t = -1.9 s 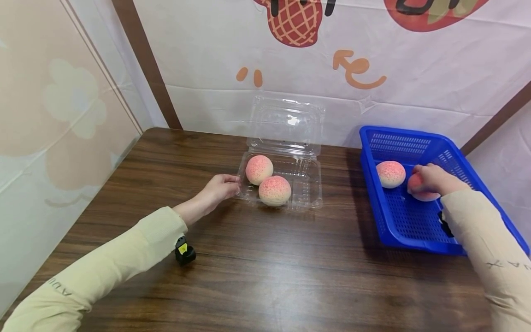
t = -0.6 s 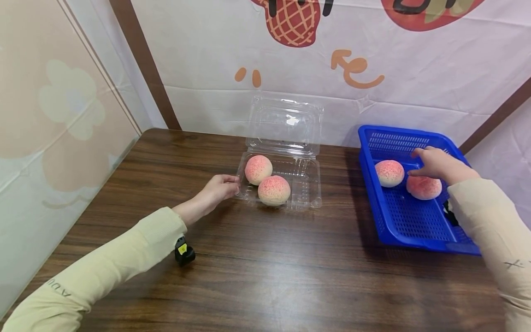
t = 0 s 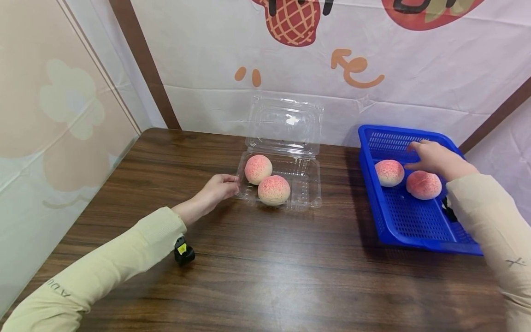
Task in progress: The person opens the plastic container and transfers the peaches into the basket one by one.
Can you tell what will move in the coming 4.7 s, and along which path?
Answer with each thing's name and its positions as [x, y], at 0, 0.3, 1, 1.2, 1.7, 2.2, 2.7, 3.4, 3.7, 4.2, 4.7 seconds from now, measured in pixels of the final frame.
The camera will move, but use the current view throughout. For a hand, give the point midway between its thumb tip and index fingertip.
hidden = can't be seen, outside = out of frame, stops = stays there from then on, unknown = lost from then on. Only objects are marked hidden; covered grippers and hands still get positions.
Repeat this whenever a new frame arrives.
right hand: [395, 159] [390, 157] [383, 151] [381, 149] [374, 149] [366, 150] [359, 151] [349, 155] [344, 157] [337, 159] [332, 161]

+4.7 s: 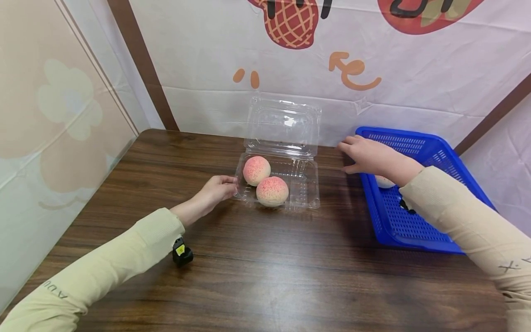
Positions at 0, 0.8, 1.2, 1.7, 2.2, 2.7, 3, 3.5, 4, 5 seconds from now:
right hand: [330, 162] [316, 165] [311, 167] [301, 169] [293, 171] [285, 174] [279, 177] [271, 180] [265, 182] [257, 185]

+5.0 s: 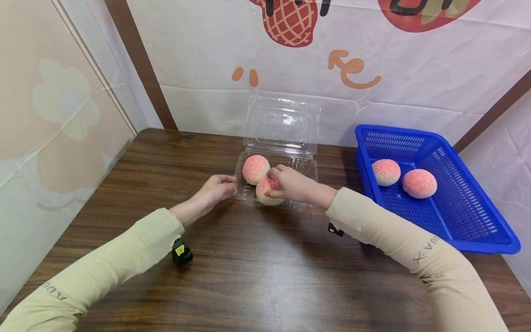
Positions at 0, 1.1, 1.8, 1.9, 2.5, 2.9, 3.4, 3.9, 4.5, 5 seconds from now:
pink and cream peach: [271, 191] [271, 191] [271, 191] [272, 190] [281, 183] [281, 178] [281, 172] [286, 168] [292, 162] [297, 156]
right hand: [256, 185] [249, 189] [249, 190] [250, 190] [260, 182] [260, 179] [261, 175] [266, 173] [273, 169] [279, 162]

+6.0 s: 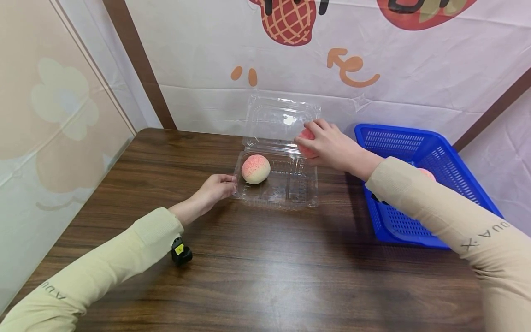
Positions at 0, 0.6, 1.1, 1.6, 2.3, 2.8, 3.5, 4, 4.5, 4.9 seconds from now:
pink and cream peach: [311, 144] [318, 141] [325, 140] [335, 140] [344, 141] [353, 143] [366, 146] [376, 148] [381, 153] [384, 159]
right hand: [290, 153] [296, 149] [303, 148] [313, 147] [324, 147] [332, 149] [345, 152] [355, 154] [360, 159] [361, 161]

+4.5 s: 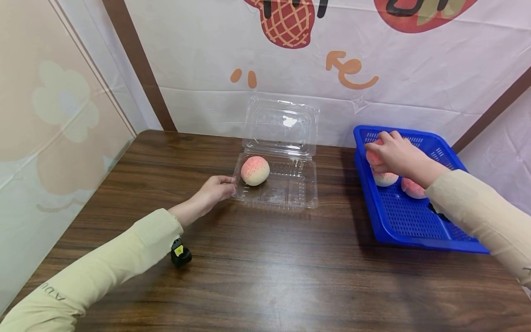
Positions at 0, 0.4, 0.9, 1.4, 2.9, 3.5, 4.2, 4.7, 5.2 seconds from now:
pink and cream peach: [380, 155] [383, 160] [386, 167] [387, 173] hidden [398, 197] stops
right hand: [359, 160] [360, 162] [364, 167] [364, 173] unknown

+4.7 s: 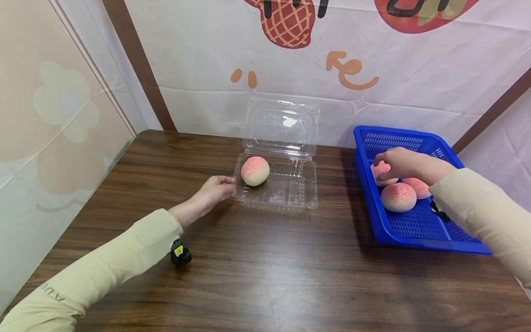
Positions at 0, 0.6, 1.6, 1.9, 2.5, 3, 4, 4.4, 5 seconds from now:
right hand: [364, 174] [360, 167] [341, 160] [335, 158] [325, 157] [318, 156] [301, 159] [296, 162] [288, 163]

